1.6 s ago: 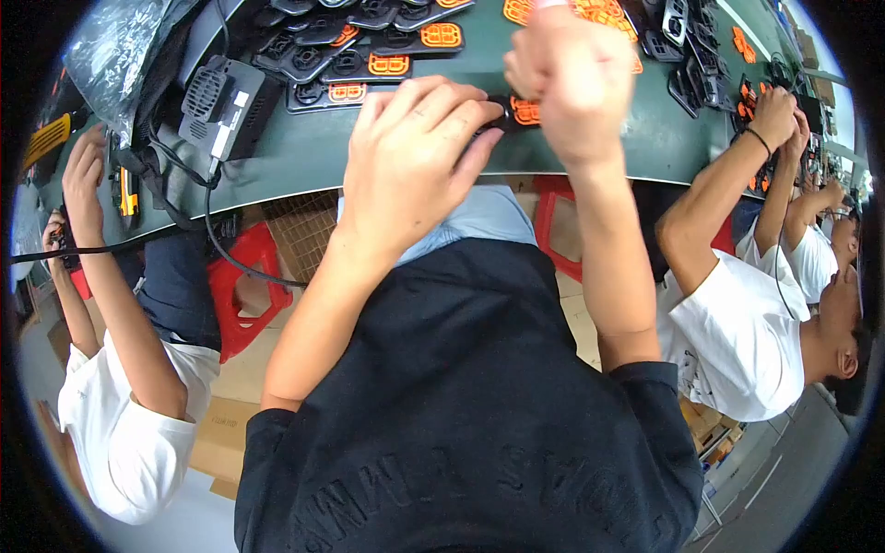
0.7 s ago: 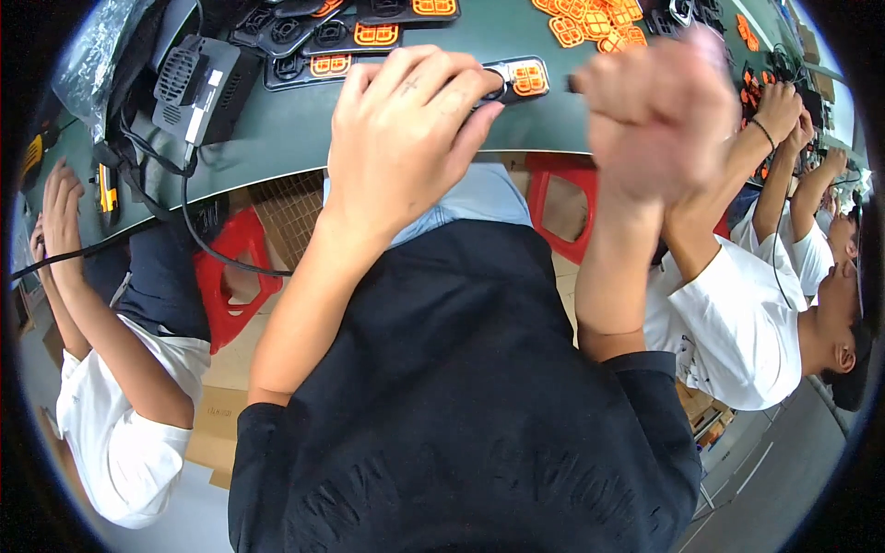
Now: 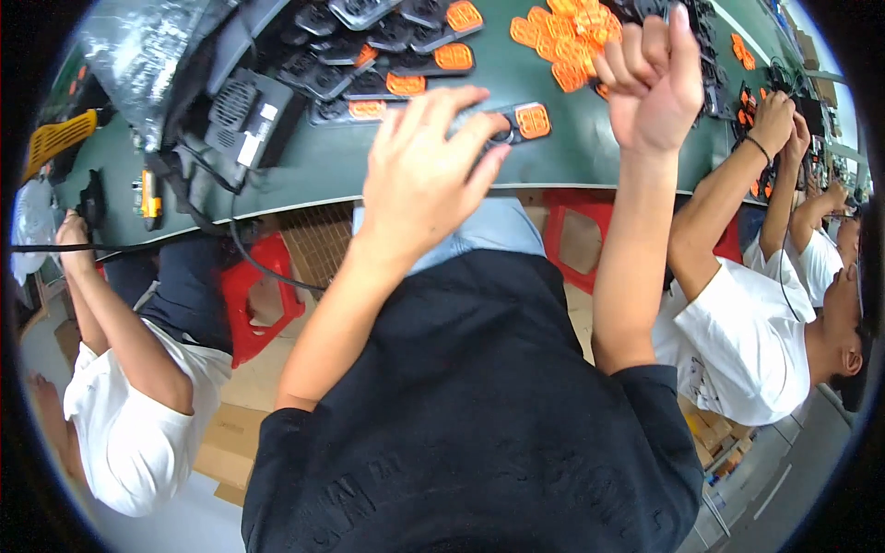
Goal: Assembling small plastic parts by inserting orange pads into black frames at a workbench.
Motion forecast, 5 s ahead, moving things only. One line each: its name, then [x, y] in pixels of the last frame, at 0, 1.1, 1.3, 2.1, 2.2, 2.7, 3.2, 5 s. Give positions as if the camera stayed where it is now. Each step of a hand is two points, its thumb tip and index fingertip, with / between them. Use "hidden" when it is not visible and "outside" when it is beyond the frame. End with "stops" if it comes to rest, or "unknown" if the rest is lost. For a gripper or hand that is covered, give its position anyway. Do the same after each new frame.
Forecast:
white pen-like tool with black tip: hidden [601, 110] [598, 117] [574, 137] [569, 143] hidden hidden hidden
black frame with fitted orange pad: [507, 126] [508, 141] [447, 88] outside stops
left hand: [499, 151]/[495, 126] [474, 182]/[491, 202] [427, 119]/[412, 92] [524, 164]/[518, 149] [529, 169]/[524, 153] [536, 133]/[528, 125] [529, 148]/[521, 147] [467, 153]/[478, 113]
right hand: [685, 17]/[663, 72] [640, 60]/[627, 64] [639, 62]/[627, 67] [659, 88]/[627, 102] [659, 91]/[624, 133] [683, 18]/[656, 76] outside [568, 123]/[557, 107]

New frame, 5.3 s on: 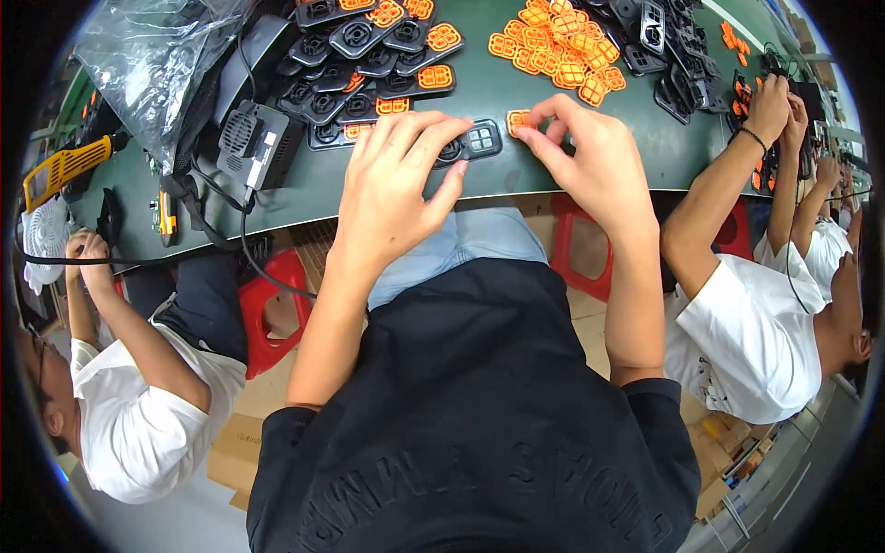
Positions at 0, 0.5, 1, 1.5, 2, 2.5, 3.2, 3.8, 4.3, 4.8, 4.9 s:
white pen-like tool with black tip: hidden hidden hidden hidden [539, 149] [562, 127] [521, 141] hidden hidden hidden hidden
orange button pad: [520, 123] [515, 128] [497, 138] [488, 137] [488, 134] [487, 135] [487, 137] stops
left hand: [457, 164]/[463, 126] [459, 166]/[462, 124] [459, 165]/[462, 125] [461, 167]/[464, 124] [465, 170]/[486, 137] [470, 178]/[493, 144] [465, 183]/[488, 154] [464, 181]/[484, 153] [451, 182]/[462, 157] stops
right hand: [535, 134]/[538, 123] [524, 146]/[526, 117] [509, 151]/[505, 123] [494, 153]/[491, 134] [494, 143]/[499, 106] [644, 63]/[627, 129] [580, 49]/[575, 120] [475, 45]/[492, 111] [495, 45]/[524, 114] [556, 75]/[545, 122] [446, 55]/[482, 115]

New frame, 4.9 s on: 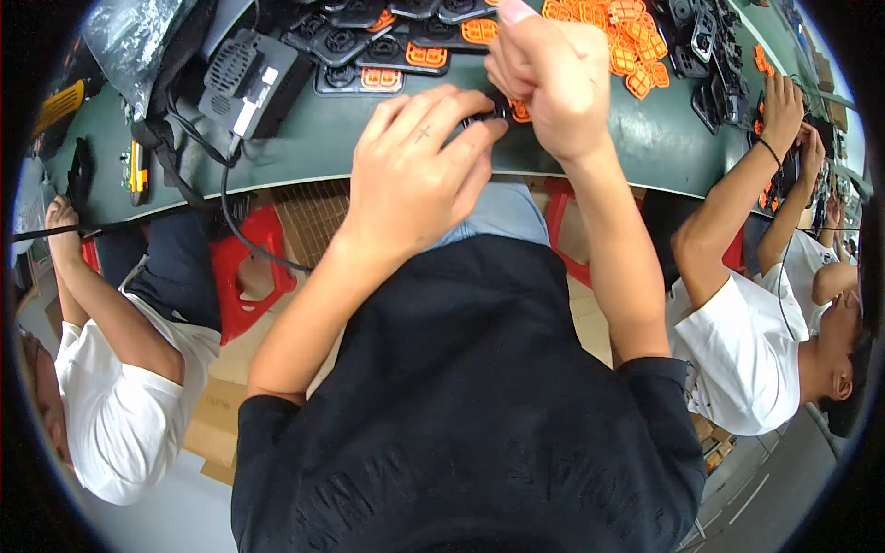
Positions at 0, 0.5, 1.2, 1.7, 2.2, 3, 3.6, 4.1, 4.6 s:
white pen-like tool with black tip: hidden [592, 121] hidden hidden [598, 116] [592, 105] [567, 113] hidden hidden
black plastic frame: [495, 109] [500, 106] [504, 106] [501, 107] [498, 123] outside stops
orange button pad: [520, 109] [527, 102] [530, 102] [527, 106] [531, 118] outside stops
left hand: [475, 148]/[493, 128] [474, 146]/[496, 128] [483, 148]/[497, 129] [485, 146]/[499, 130] [497, 154]/[489, 139] [531, 73]/[521, 41] [569, 129]/[559, 110] [549, 144]/[548, 107] [540, 144]/[536, 118]
right hand: [504, 10]/[535, 86] [718, 95]/[681, 167] [665, 41]/[647, 124] outside/[560, 75] [665, 52]/[658, 107] [660, 56]/[650, 101] [651, 56]/[618, 118] outside outside

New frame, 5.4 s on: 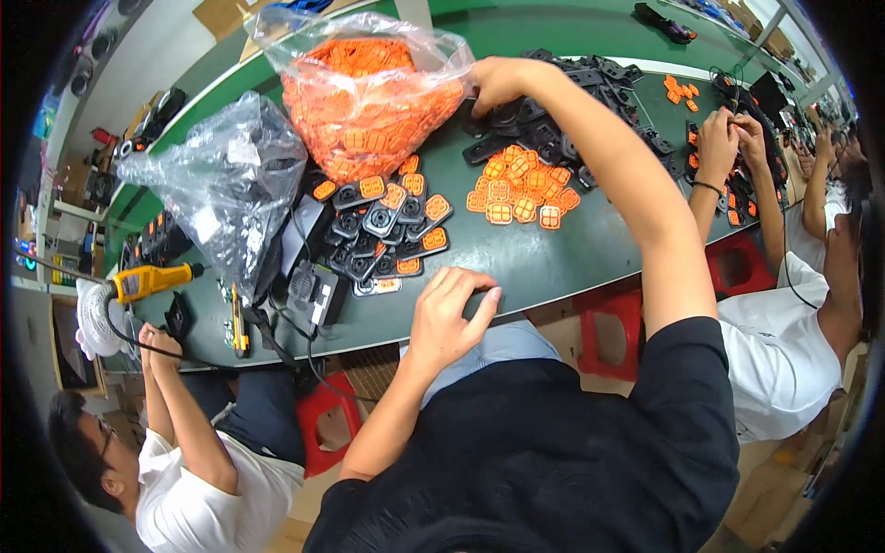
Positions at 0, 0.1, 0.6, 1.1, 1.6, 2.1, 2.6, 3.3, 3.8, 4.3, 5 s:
white pen-like tool with black tip: hidden hidden [529, 186] [588, 229] [582, 248] [573, 254] hidden hidden hidden hidden [519, 268]
black plastic frame: hidden [475, 95] [480, 231] [454, 280] [464, 291] [474, 286] [476, 286] [474, 285] [476, 285] stops
orange button pad: [549, 217] [549, 217] [549, 215] [549, 213] [552, 234] [529, 256] [534, 258] [489, 278] [492, 278] [497, 275] [499, 277]
left hand: [492, 293]/[489, 287] [491, 292]/[487, 287] [446, 286]/[424, 249] [450, 290]/[447, 276] [460, 293]/[453, 272] [474, 304]/[467, 282] [473, 303]/[468, 285] [475, 300]/[466, 281] [478, 300]/[470, 281] [485, 303]/[489, 278] [493, 307]/[497, 289]
right hand: [473, 121]/[474, 101] [474, 111]/[479, 93] [490, 223]/[491, 204] [558, 218]/[564, 210] [556, 244]/[564, 222] [554, 250]/[549, 235] [530, 270]/[532, 252] [495, 286]/[495, 273] [493, 285]/[499, 272] [501, 285]/[505, 262] [560, 197]/[564, 255]

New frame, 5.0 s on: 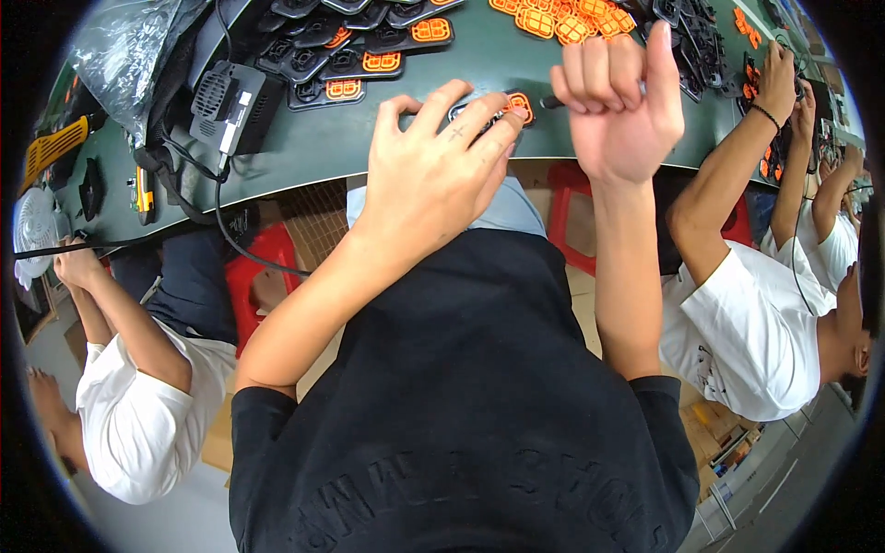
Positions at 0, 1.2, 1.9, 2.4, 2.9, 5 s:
white pen-like tool with black tip: [564, 100] hidden [552, 79] [520, 70] [576, 64] [549, 140]
black plastic frame: [488, 113] [488, 104] [488, 105] [492, 105] [483, 106] [514, 103]
orange button pad: [517, 108] [515, 100] [516, 101] [517, 100] [509, 96] [535, 104]
left hand: [497, 148]/[510, 124] [491, 127]/[517, 107] [491, 132]/[505, 112] [493, 137]/[500, 122] [488, 136]/[500, 120] [531, 163]/[521, 140]
right hand: [658, 31]/[638, 105] outside/[571, 70] outside/[626, 44] outside/[527, 55] [726, 6]/[691, 66] [661, 30]/[642, 112]

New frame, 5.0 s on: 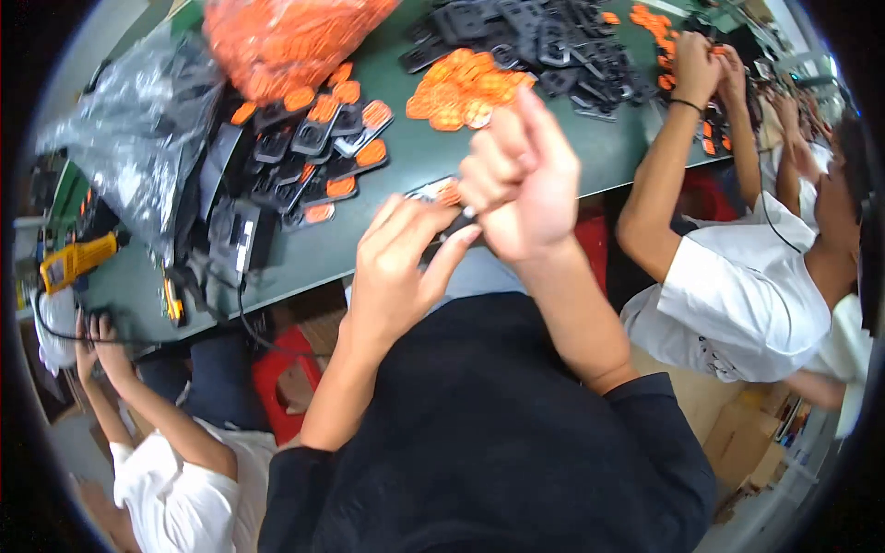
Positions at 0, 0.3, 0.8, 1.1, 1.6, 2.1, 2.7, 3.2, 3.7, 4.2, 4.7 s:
white pen-like tool with black tip: [470, 213] [477, 206] [467, 189] [499, 176] [481, 155] hidden hidden [511, 185] [503, 188] hidden hidden
black plastic frame: [430, 196] [430, 196] [430, 196] [430, 196] [430, 180] [440, 178] [431, 175] [353, 153] [250, 134] [263, 180] [263, 180]
orange button pad: [448, 194] [448, 194] [448, 194] [448, 194] [444, 168] [455, 167] [447, 162] [370, 132] [266, 123] [276, 175] [276, 175]
black plastic frame: hidden hidden hidden hidden hidden hidden hidden [561, 42] [561, 42] [550, 39] [425, 192]
left hand: [468, 234]/[453, 218] [468, 236]/[452, 221] [459, 213]/[442, 194] [441, 221]/[434, 182] [445, 199]/[439, 168] [446, 202]/[431, 173] [443, 201]/[428, 167] [364, 170]/[352, 152] [268, 148]/[262, 129] [400, 192]/[403, 182] [427, 203]/[424, 170]
right hand: [529, 88]/[532, 164] [536, 88]/[546, 158] [517, 95]/[529, 144] [556, 87]/[568, 145] [572, 62]/[557, 129] [461, 87]/[482, 143] [555, 24]/[569, 79] [550, 104]/[558, 151] [546, 102]/[551, 152] [546, 47]/[578, 41] [475, 116]/[483, 91]

